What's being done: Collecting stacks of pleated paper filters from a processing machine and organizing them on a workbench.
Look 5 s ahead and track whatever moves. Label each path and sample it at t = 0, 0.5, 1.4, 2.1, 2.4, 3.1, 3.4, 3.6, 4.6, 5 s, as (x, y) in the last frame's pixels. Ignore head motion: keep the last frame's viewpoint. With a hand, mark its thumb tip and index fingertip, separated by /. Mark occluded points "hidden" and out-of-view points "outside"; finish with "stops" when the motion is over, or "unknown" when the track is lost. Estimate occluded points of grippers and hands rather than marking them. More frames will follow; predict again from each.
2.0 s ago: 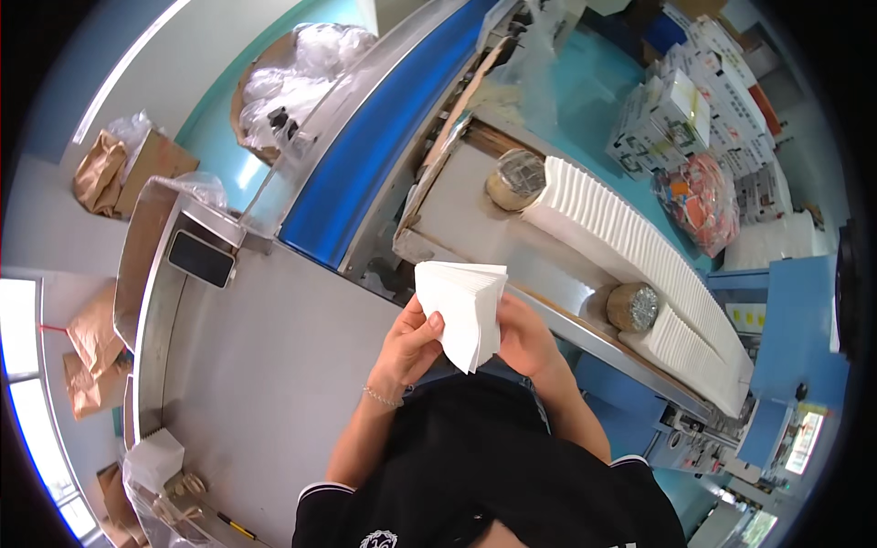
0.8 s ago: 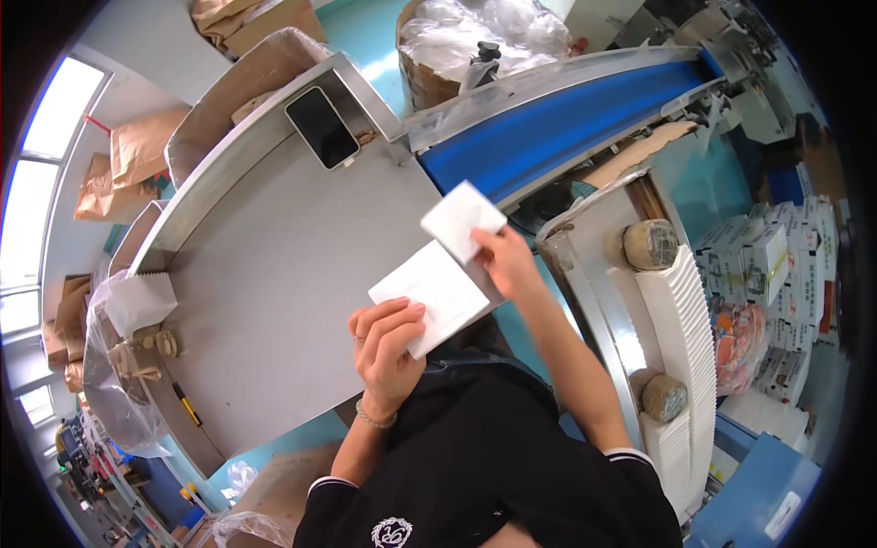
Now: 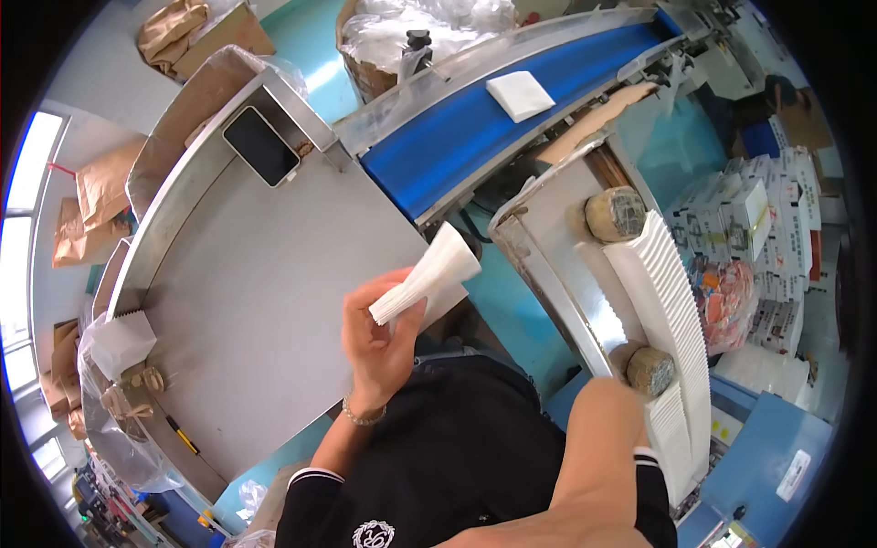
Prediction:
small stack of white folded papers: (430, 274) (484, 322) (490, 336) (511, 378) (510, 374) (504, 370) (504, 365) (509, 364) (497, 312) (414, 164)
left hand: (419, 308)/(396, 288) (470, 330)/(455, 269) (458, 344)/(474, 313) (467, 373)/(482, 340) (472, 374)/(482, 332) (466, 369)/(467, 318) (466, 365)/(467, 310) (471, 367)/(472, 307) (471, 293)/(479, 286) (389, 158)/(392, 162)
right hand: outside (557, 328)/(565, 297) (521, 369)/(519, 342) (527, 346)/(525, 334) (540, 344)/(532, 343) (548, 346)/(534, 347) (553, 339)/(541, 334) (546, 347)/(538, 329) (515, 313)/(528, 278) (545, 341)/(547, 321)

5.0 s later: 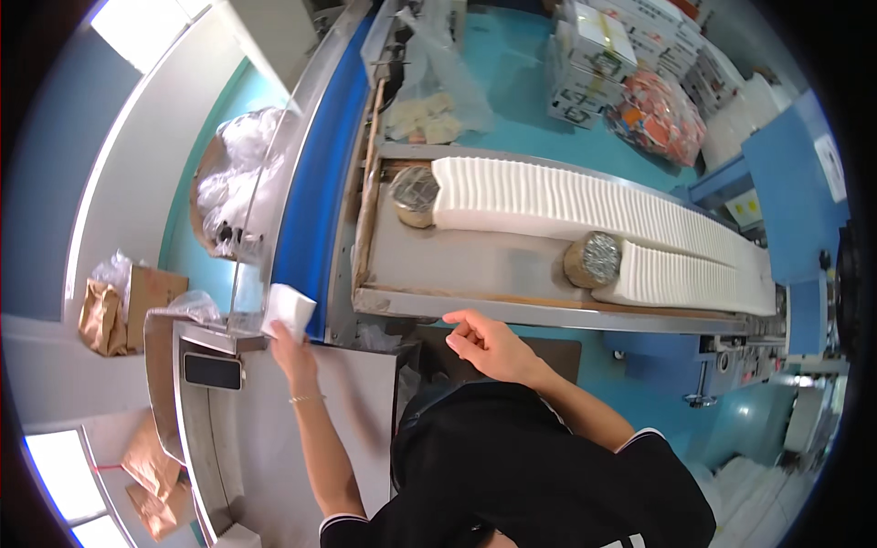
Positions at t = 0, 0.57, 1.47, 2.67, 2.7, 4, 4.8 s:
small stack of white folded papers: (288, 311) (309, 240) (309, 240) hidden hidden hidden hidden
long row of white folded papers: (541, 199) (541, 199) (555, 198) (529, 192) (532, 191) (318, 463) (330, 460)
tape-wrapped cylindrical weight: (593, 260) (591, 262) (572, 269) (572, 269) (572, 269) (572, 269) hidden
left hand: (274, 321)/(284, 318) (387, 227)/(340, 199) (424, 216)/(421, 178) (418, 187)/(406, 161) (414, 187)/(402, 160) outside outside
right hand: (455, 340)/(448, 324) (582, 262)/(599, 241) (674, 209)/(671, 205) (620, 214)/(615, 200) (623, 214)/(618, 200) (284, 351)/(301, 338) (314, 338)/(319, 337)

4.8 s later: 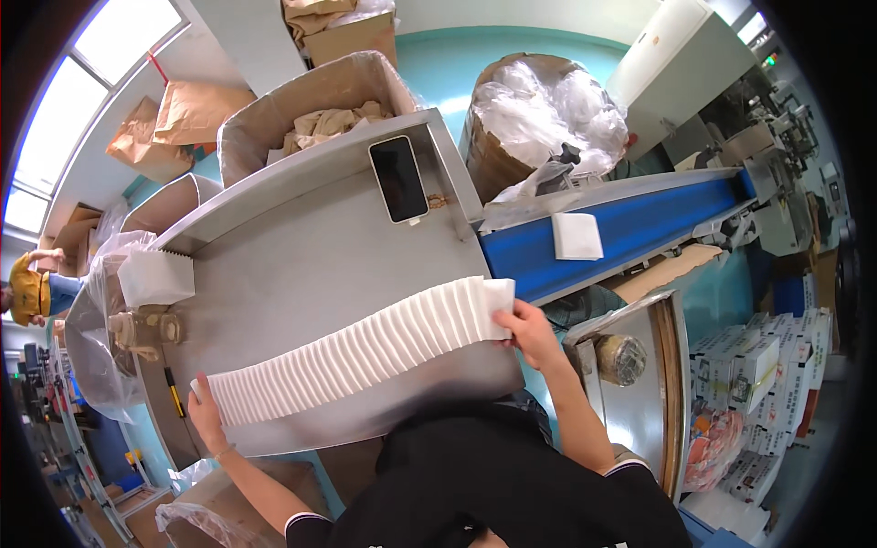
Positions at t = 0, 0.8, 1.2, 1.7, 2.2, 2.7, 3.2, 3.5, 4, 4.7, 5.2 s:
long row of white folded papers: (356, 356) (362, 354) (360, 355) (363, 353) (365, 350) (366, 348) (371, 346) (372, 345) (369, 347) stops
thin bundle of white folded papers: (497, 304) (667, 181) (667, 181) (667, 181) (667, 181) (667, 181) (667, 181) hidden hidden hidden hidden
right hand: (503, 299)/(497, 297) (490, 296)/(482, 297) (483, 297)/(479, 294) (487, 292)/(481, 290) (479, 295)/(479, 291) (500, 317)/(490, 319) (485, 298)/(481, 294) (501, 289)/(496, 287) (485, 295)/(482, 293) (497, 310)/(486, 307) (496, 304)/(486, 301)

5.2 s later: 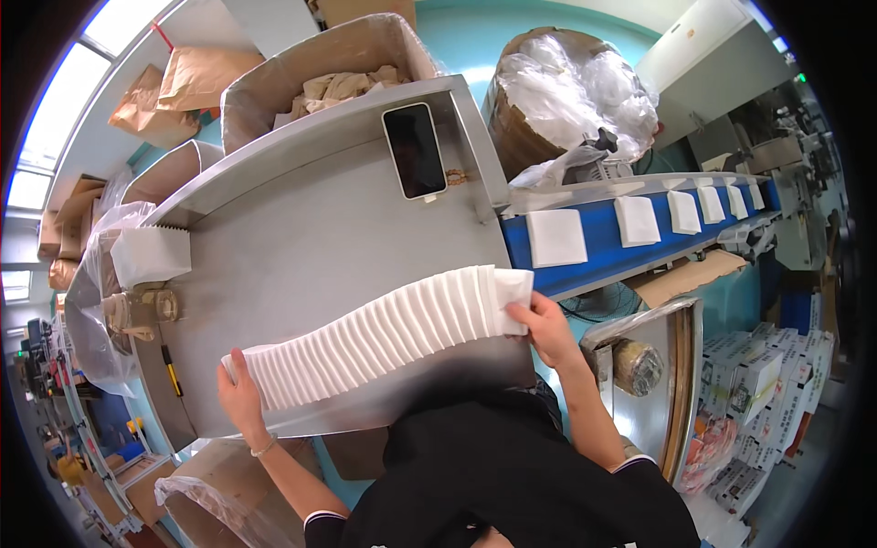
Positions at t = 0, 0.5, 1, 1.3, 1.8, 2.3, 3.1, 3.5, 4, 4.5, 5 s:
long row of white folded papers: (373, 338) (376, 338) (376, 340) (379, 340) (382, 341) (376, 337) (294, 322) (320, 324) (359, 328) (361, 327) (378, 323)
left hand: (233, 351)/(238, 363) (236, 349)/(242, 363) (244, 348)/(247, 362) (237, 353)/(252, 358) (238, 356)/(250, 343) (242, 354)/(246, 342) (277, 334)/(251, 333) (278, 334)/(267, 320) (281, 342)/(245, 339) (283, 346)/(243, 342) (297, 342)/(254, 333)
right hand: (514, 295)/(503, 290) (500, 300)/(491, 302) (501, 305)/(493, 304) (499, 287)/(491, 282) (517, 281)/(509, 277) (506, 300)/(496, 297) (487, 284)/(492, 271) (467, 275)/(451, 279) (459, 295)/(458, 284) (463, 298)/(460, 295) (468, 295)/(468, 283)

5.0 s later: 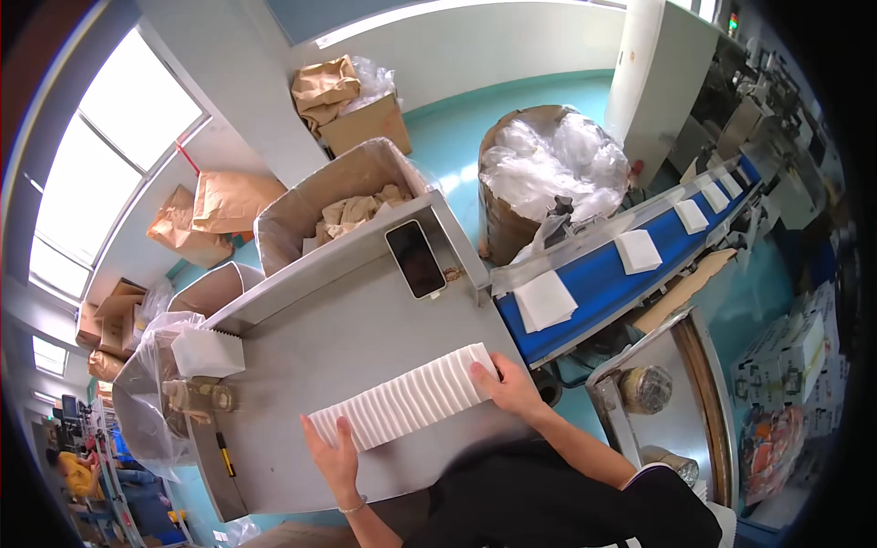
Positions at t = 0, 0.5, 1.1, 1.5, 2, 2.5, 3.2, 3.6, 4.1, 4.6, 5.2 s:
long row of white folded papers: (407, 401) (410, 400) (409, 398) (413, 395) (412, 394) (417, 389) (422, 390) (426, 387) (423, 389) (425, 392) (430, 389)
right hand: (478, 368)/(479, 359) (484, 361)/(484, 358) (476, 370)/(479, 362) (509, 350)/(501, 354) (505, 357)/(499, 356) (485, 346)/(480, 357) (517, 335)/(491, 342) (514, 340)/(486, 346) (507, 360)/(501, 362) (505, 366)/(500, 363) (511, 361)/(504, 362)

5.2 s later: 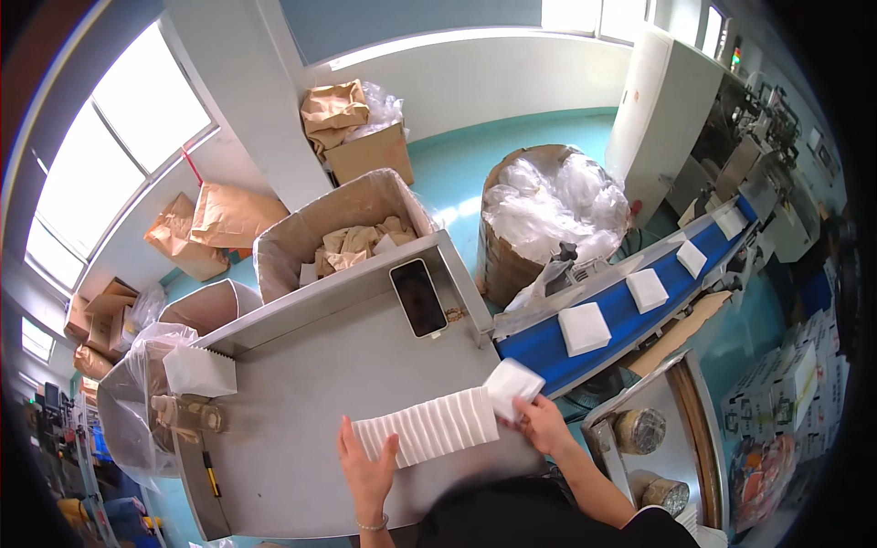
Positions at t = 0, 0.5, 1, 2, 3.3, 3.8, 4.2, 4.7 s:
long row of white folded papers: (428, 426) (429, 426) (427, 427) (435, 425) (443, 426) (445, 423) (437, 419) (439, 419)
left hand: (392, 438)/(342, 420) (400, 437)/(348, 418) (403, 436)/(352, 416) (429, 440)/(372, 416) (460, 441)/(401, 410) (472, 433)/(418, 398) (467, 424)/(423, 394) (469, 421)/(425, 392)
right hand: (509, 401)/(501, 401) (502, 412)/(497, 412) (494, 411)/(489, 410) (470, 408)/(473, 402) (476, 411)/(469, 410) (490, 403)/(488, 390) (501, 412)/(508, 406) (515, 383)/(505, 384)

